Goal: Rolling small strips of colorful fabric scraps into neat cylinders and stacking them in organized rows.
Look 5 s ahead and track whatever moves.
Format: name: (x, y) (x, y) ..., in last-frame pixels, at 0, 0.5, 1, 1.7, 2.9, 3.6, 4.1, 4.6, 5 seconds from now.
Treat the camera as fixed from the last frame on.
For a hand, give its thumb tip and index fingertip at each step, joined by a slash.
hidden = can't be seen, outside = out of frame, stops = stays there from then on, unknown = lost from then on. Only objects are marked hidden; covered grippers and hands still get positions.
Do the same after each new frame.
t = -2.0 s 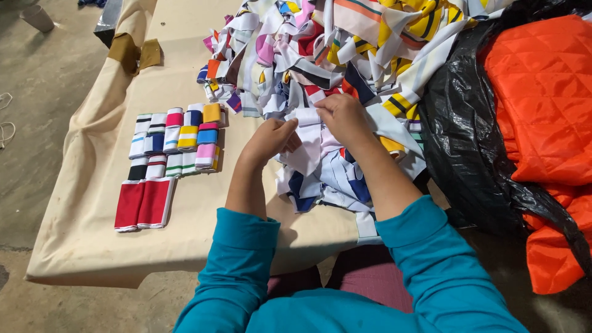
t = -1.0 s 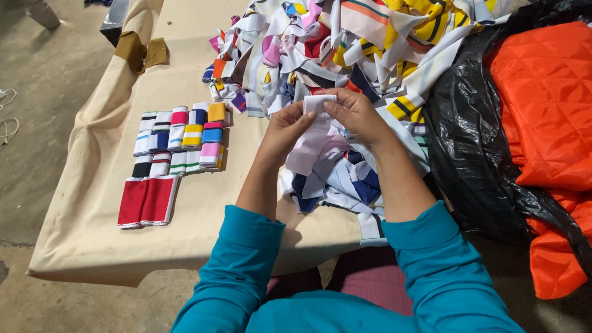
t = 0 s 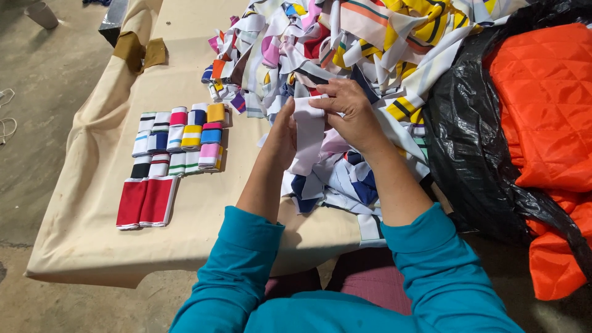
white fabric strip: (308, 130) (309, 127) (315, 117) (323, 119) (324, 119) (325, 124) (321, 128) (316, 121) (320, 115)
left hand: (295, 97)/(322, 105) (315, 112)/(321, 110) (321, 116)/(324, 112) (307, 107)/(325, 107) (301, 100)/(323, 102) (321, 113)/(329, 115) (303, 107)/(321, 113) (312, 111)/(317, 109) (316, 112)/(317, 99)
right hand: (318, 112)/(310, 104) (328, 102)/(317, 89) (321, 103)/(315, 96) (328, 95)/(322, 93) (326, 104)/(327, 96) (324, 108)/(325, 98) (318, 116)/(316, 100) (333, 99)/(320, 81) (321, 111)/(320, 97)

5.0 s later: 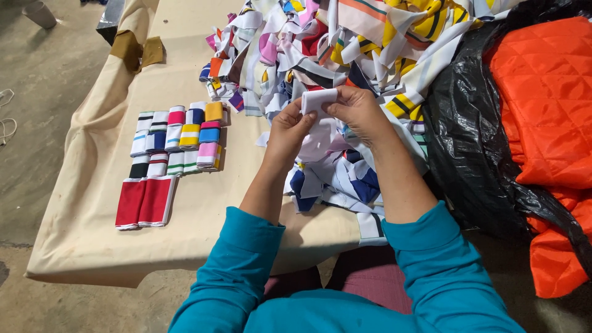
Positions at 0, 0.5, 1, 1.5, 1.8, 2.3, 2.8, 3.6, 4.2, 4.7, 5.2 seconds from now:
white fabric strip: (319, 113) (317, 118) (313, 115) (318, 111) (316, 117) (308, 120) (312, 116) (309, 110) (316, 114) (312, 117) (309, 117)
left hand: (316, 111)/(316, 97) (307, 110)/(315, 109) (307, 106)/(313, 103) (316, 108)/(317, 96) (306, 111)/(315, 115) (303, 107)/(313, 110) (314, 111)/(319, 106) (313, 110)/(316, 103) (316, 116)/(320, 117) (306, 110)/(316, 112) (309, 111)/(314, 114)
right hand: (320, 109)/(320, 95) (317, 105)/(318, 95) (328, 100)/(313, 90) (317, 107)/(318, 92) (312, 109)/(314, 93) (320, 108)/(309, 97) (314, 108)/(312, 98) (322, 114)/(324, 82) (317, 111)/(317, 96) (317, 118)/(311, 103) (326, 109)/(311, 93)

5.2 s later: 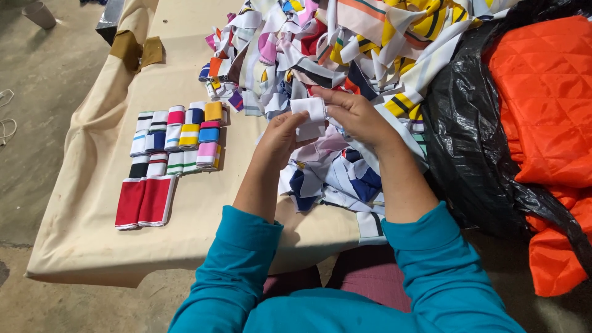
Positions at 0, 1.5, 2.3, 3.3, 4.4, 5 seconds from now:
white fabric strip: (309, 117) (316, 105) (316, 109) (315, 110) (122, 149) (136, 157)
left hand: (309, 111)/(314, 114) (313, 110)/(315, 96) (315, 114)/(317, 105) (314, 111)/(316, 105) (120, 151)/(106, 137) (138, 160)/(126, 146)
right hand: (326, 108)/(311, 92) (318, 101)/(318, 99) (317, 105)/(313, 93) (313, 110)/(313, 104) (307, 111)/(306, 95) (308, 113)/(307, 97)

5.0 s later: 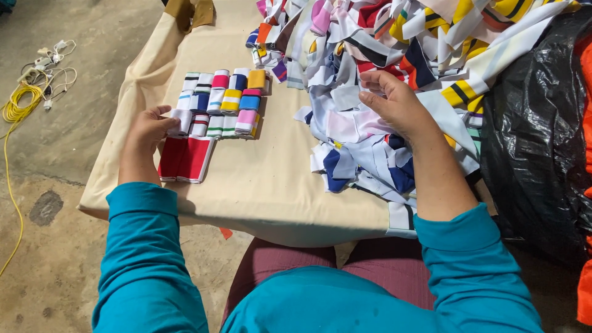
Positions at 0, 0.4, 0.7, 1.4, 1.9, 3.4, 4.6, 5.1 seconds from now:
black and white fabric strip: hidden hidden hidden hidden hidden (384, 82) (327, 96) (414, 178)
left hand: (181, 123)/(172, 108) (181, 125)/(173, 111) (178, 120)/(176, 114) (155, 91)/(143, 73) (339, 110)/(340, 102) (312, 50)/(344, 51) (237, 63)/(244, 50) (386, 136)/(398, 79)
right hand: (359, 97)/(361, 79) (359, 97)/(360, 78) (359, 97)/(360, 78) (372, 84)/(370, 79) (373, 99)/(371, 94) (410, 40)/(399, 25) (425, 137)/(422, 130) (424, 112)/(423, 105)

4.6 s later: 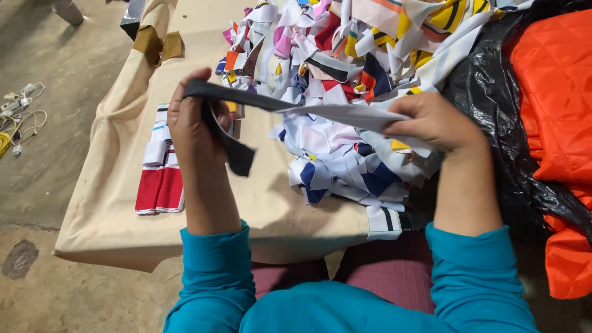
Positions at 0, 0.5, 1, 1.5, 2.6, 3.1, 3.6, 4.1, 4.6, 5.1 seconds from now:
black and white fabric strip: (291, 107) (377, 171) (360, 159) (364, 146) (351, 134) (340, 133) (332, 144) (332, 144) (336, 146) (337, 146)
left hand: (204, 85)/(209, 73) (344, 135)/(349, 85) (338, 111)/(344, 106) (350, 121)/(351, 94) (364, 119)/(362, 109) (351, 116)/(358, 127) (326, 102)/(334, 106) (328, 105)/(335, 107) (339, 112)/(344, 113) (335, 111)/(341, 121)
right hand: (384, 134)/(381, 128) (376, 112)/(375, 106) (349, 81)/(349, 82) (347, 79)/(349, 84) (351, 72)/(355, 76) (355, 76)/(358, 81) (338, 108)/(330, 99) (342, 103)/(329, 86) (337, 109)/(336, 98) (340, 98)/(342, 90)

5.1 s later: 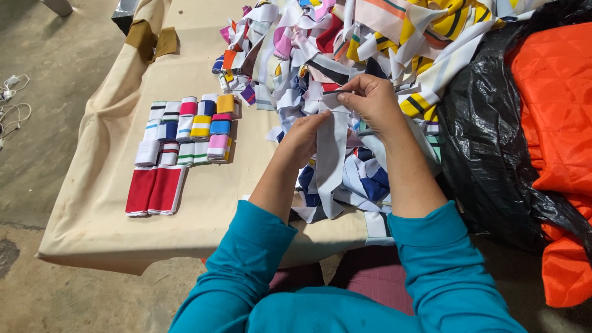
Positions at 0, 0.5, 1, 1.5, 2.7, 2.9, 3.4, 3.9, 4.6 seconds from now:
left hand: (330, 112)/(335, 123) (320, 110)/(326, 116) (312, 107)/(322, 113) (324, 113)/(325, 88) (326, 116)/(330, 110) (326, 118)/(330, 111) (321, 111)/(326, 107) (325, 117)/(330, 113) (317, 111)/(321, 114)
right hand: (336, 99)/(337, 91) (332, 118)/(324, 110) (333, 118)/(325, 111) (344, 87)/(335, 78) (336, 96)/(330, 95) (337, 93)/(331, 94) (327, 109)/(322, 105) (339, 98)/(333, 93) (329, 110)/(322, 106)

